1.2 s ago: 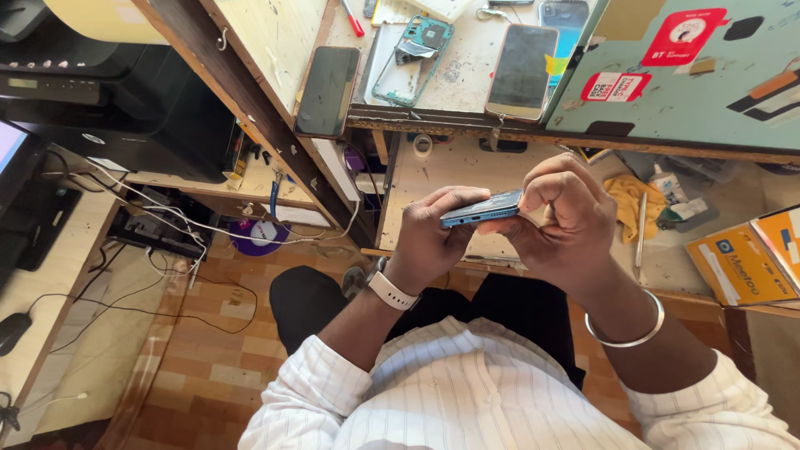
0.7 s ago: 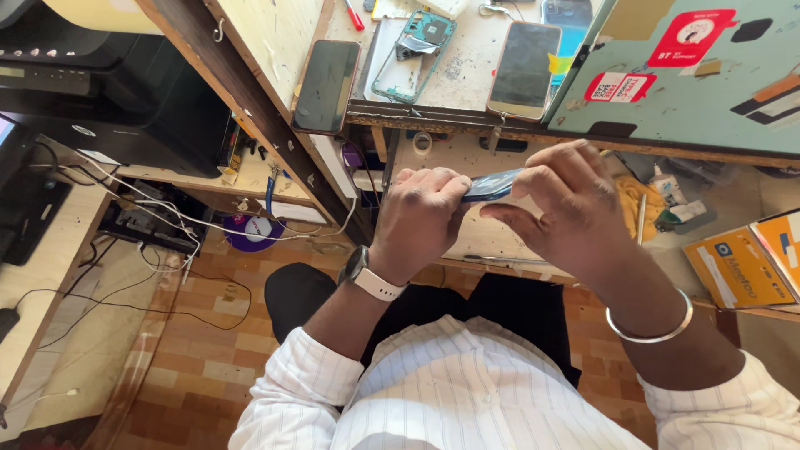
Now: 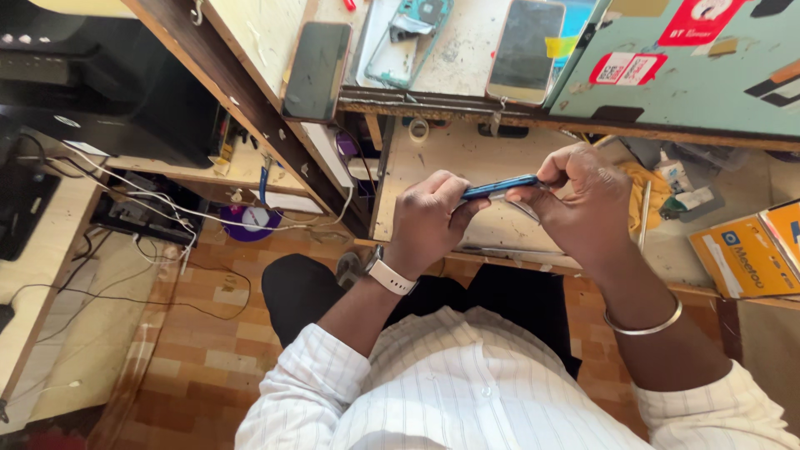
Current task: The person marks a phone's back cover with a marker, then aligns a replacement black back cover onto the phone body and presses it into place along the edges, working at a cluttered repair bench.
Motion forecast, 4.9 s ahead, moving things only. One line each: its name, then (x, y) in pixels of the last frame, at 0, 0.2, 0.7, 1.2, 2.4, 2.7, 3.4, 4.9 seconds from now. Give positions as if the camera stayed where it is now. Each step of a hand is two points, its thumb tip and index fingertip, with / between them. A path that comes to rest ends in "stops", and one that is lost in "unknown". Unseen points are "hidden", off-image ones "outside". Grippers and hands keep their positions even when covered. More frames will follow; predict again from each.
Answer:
Infinix smartphone body: (499, 185) (502, 187) (485, 190) (470, 185) (451, 233) (452, 242) (466, 282) (472, 301)
phone back cover, blue outside and black inside: (499, 190) (502, 193) (489, 195) (475, 184) (555, 185) (549, 188) stops
left hand: (488, 201)/(469, 192) (489, 204)/(470, 196) (483, 203)/(464, 192) (474, 219)/(455, 155) (459, 251)/(468, 198) (443, 242)/(472, 210) (407, 251)/(491, 264) (416, 260)/(494, 280)
right hand: (503, 193)/(548, 177) (506, 197)/(552, 185) (510, 226)/(521, 165) (507, 235)/(511, 215) (584, 210)/(590, 199) (572, 220)/(598, 202) (485, 272)/(484, 225) (480, 268)/(490, 219)

